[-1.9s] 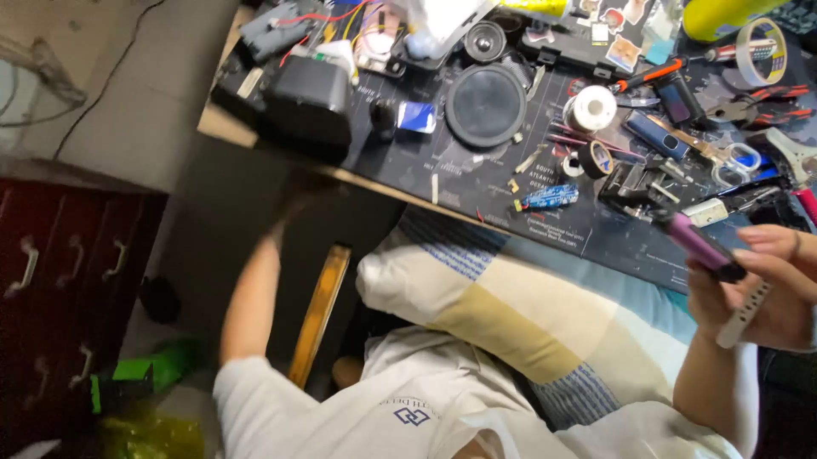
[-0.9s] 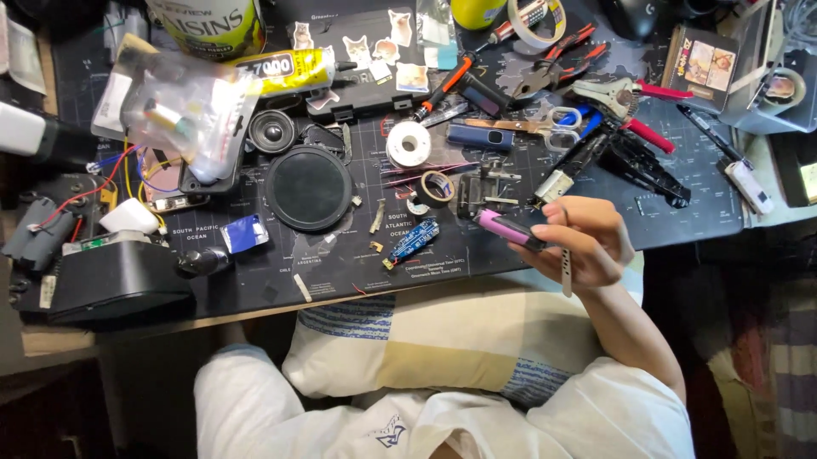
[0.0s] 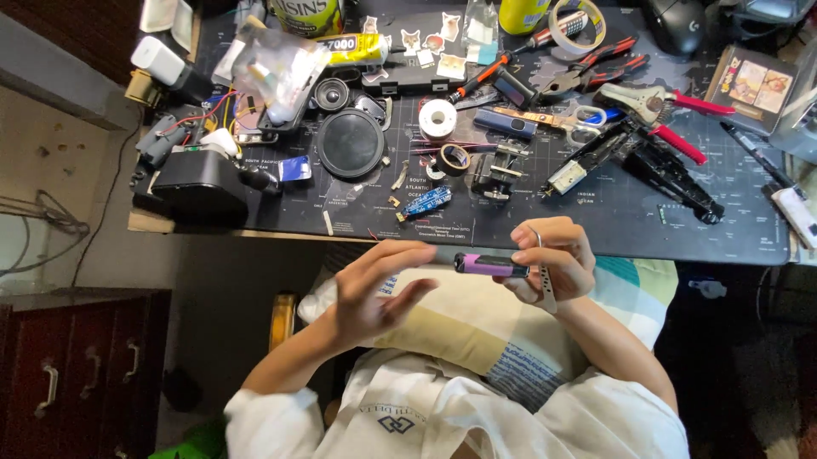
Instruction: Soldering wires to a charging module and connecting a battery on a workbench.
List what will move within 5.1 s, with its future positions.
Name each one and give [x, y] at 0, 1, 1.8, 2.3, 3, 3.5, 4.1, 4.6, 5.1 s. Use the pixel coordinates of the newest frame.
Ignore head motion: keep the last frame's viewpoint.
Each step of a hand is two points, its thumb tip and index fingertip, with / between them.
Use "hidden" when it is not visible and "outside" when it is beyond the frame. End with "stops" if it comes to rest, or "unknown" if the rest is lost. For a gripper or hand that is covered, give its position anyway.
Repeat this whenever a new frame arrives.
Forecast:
pink cylindrical battery with black taped ends: [490, 265] [493, 293] [496, 286] [496, 282] [480, 283] [479, 295] [477, 311] [474, 318] [473, 318]
curved metal tweezers: [545, 277] [550, 290] [544, 278] [544, 276] [545, 283] [545, 300] [551, 316] [545, 328] [547, 326]
left hand: [441, 285]/[433, 252] [454, 312]/[458, 308] [460, 297]/[450, 300] [475, 305]/[483, 289] [458, 294]/[459, 290] [472, 310]/[466, 291] [457, 325]/[453, 319] [455, 332]/[450, 328] [450, 330]/[446, 326]
right hand: [496, 274]/[516, 258] [506, 295]/[513, 278] [501, 292]/[504, 267] [503, 289]/[507, 263] [492, 287]/[506, 258] [493, 303]/[506, 279] [489, 307]/[510, 289] [487, 311]/[507, 313] [489, 310]/[512, 307]

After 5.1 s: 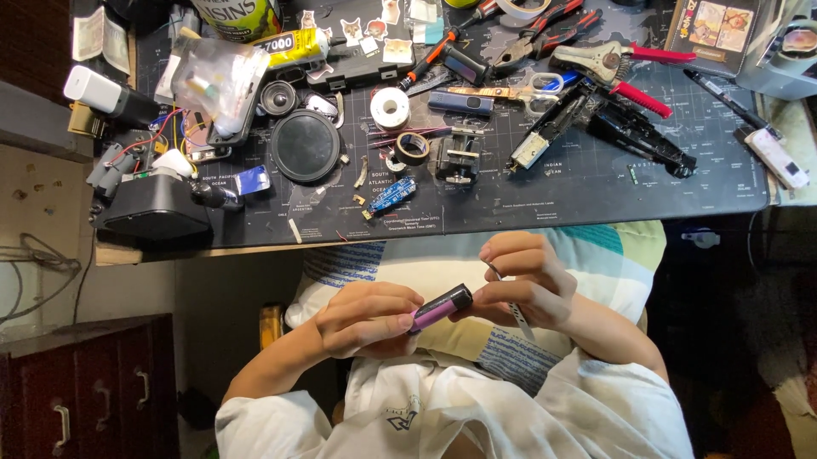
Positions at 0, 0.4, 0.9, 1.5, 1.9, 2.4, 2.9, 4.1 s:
left hand: [418, 325]/[411, 322] [418, 325]/[412, 320] [419, 327]/[412, 319] [418, 324]/[412, 323] [421, 322]/[414, 323] [423, 318]/[415, 317] [425, 316]/[416, 312] [445, 336]/[429, 306]
right hand: [455, 299]/[477, 293] [454, 297]/[475, 291] [455, 297]/[473, 292] [449, 295]/[469, 290] [458, 297]/[470, 286] [460, 298]/[469, 286] [462, 298]/[474, 282] [446, 303]/[462, 279]

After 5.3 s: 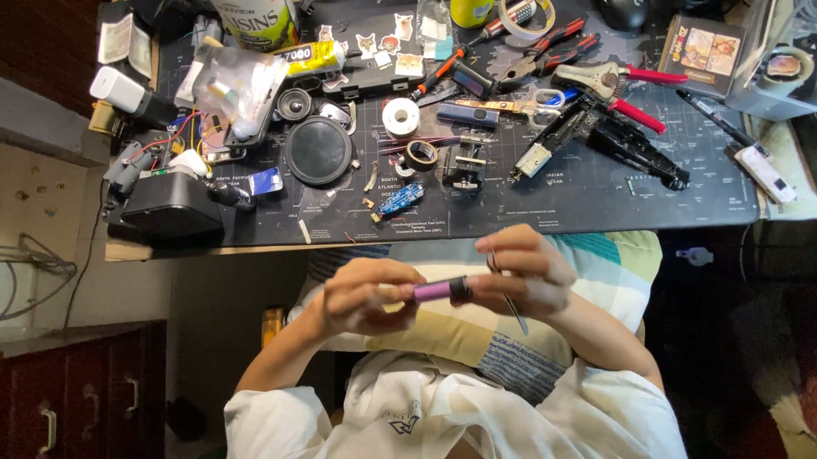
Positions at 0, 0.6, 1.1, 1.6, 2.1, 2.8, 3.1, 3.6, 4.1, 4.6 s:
pink cylindrical battery with black taped ends: [437, 291] [361, 202] [380, 199] [404, 204] [398, 182] [390, 195] [390, 193] [392, 194] [392, 195] [400, 193]
curved metal tweezers: [509, 298] [566, 218] [529, 208] [519, 190] stops
left hand: [420, 295]/[413, 296] [358, 205]/[358, 185] [390, 181]/[386, 159] [421, 210]/[410, 167] [348, 173]/[374, 176] [370, 202]/[379, 203] [345, 192]/[359, 199] [345, 196]/[355, 204] [376, 208]/[367, 191] [395, 203]/[386, 193]
right hand: [460, 278]/[470, 284] [536, 180]/[526, 178] [533, 173]/[506, 175] [427, 222]/[419, 184] [412, 184]/[406, 172] [403, 179]/[397, 176] [400, 181]/[399, 179] [400, 181]/[405, 182] [400, 183]/[402, 182] [421, 163]/[413, 153]

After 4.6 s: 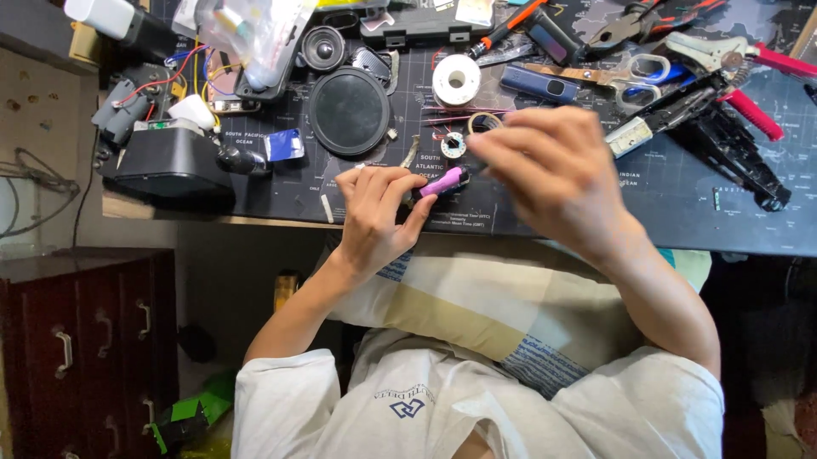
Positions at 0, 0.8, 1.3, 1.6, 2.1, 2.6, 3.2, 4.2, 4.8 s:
pink cylindrical battery with black taped ends: [442, 184] [439, 181] [386, 180] [354, 179] [356, 175] [356, 172] [399, 183] [391, 184] [435, 172]
blue USB charging module board: [457, 182] [457, 182] [457, 182] [457, 182] [457, 182] [457, 182] [457, 182] [432, 190] [520, 183]
left hand: [434, 193]/[425, 182] [431, 186]/[425, 177] [365, 171]/[372, 188] [335, 167]/[334, 180] [342, 167]/[336, 170] [337, 168]/[332, 166] [393, 190]/[388, 180] [375, 198]/[378, 179] [452, 196]/[453, 165]
right hand: [481, 162]/[472, 148] [555, 167]/[545, 162] [580, 162]/[567, 155] [580, 166]/[568, 158] [574, 158]/[558, 139] [746, 112]/[720, 87] [616, 171]/[609, 146] [456, 184]/[443, 167] [526, 189]/[534, 166]

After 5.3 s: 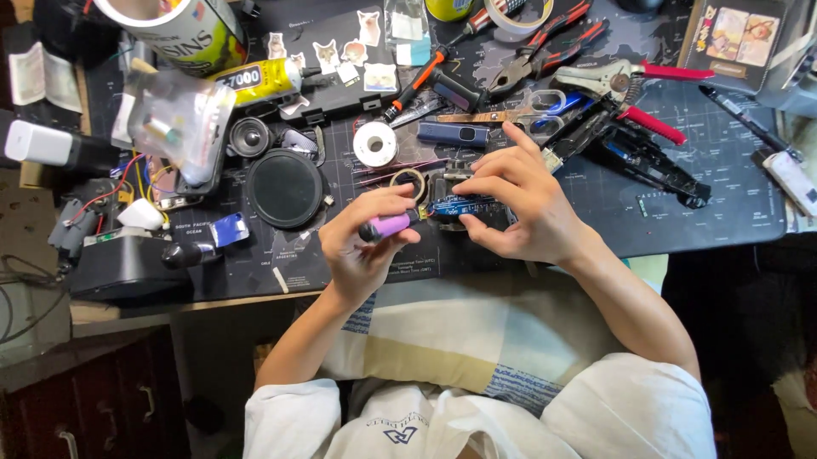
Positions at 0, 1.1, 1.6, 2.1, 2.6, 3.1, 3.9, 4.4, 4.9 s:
pink cylindrical battery with black taped ends: [388, 226] [440, 204] [466, 191] [468, 192] [458, 197] stops
blue USB charging module board: [456, 208] [469, 200] [474, 186] [465, 187] [455, 188] [451, 191] [423, 207] stops
left hand: [424, 230]/[405, 207] [449, 222]/[441, 180] [463, 194]/[460, 173] [467, 199]/[464, 173] [447, 209]/[437, 166] [442, 205]/[437, 186] stops
right hand: [462, 212]/[459, 192] [463, 206]/[461, 185] [460, 202]/[471, 158] [462, 206]/[471, 179] [466, 201]/[470, 186] stops

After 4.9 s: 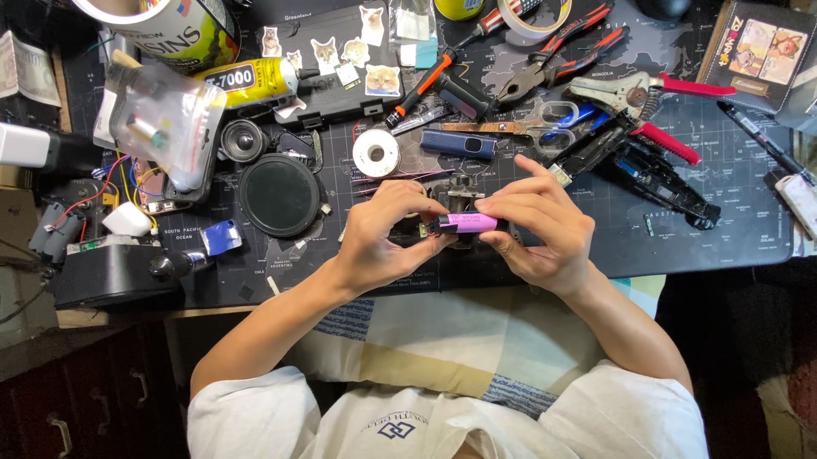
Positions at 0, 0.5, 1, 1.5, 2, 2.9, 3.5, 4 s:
pink cylindrical battery with black taped ends: [471, 223] [473, 222] [485, 216] [519, 190] [493, 201] [468, 248] [468, 255] [466, 254]
blue USB charging module board: [431, 229] [433, 229] [454, 226] [438, 222] [430, 187] [446, 243] [446, 251] [444, 250]
left hand: [449, 230]/[445, 213] [448, 229]/[444, 213] [450, 232]/[444, 209] [435, 234]/[439, 192] [424, 192]/[461, 184] [466, 278]/[474, 235] [460, 287]/[471, 244] [463, 285]/[470, 241]
right hand: [477, 231]/[481, 213] [476, 231]/[483, 211] [491, 229]/[493, 204] [530, 212]/[527, 188] [486, 229]/[488, 191] [456, 264]/[469, 241] [459, 268]/[473, 249] [457, 269]/[470, 248]

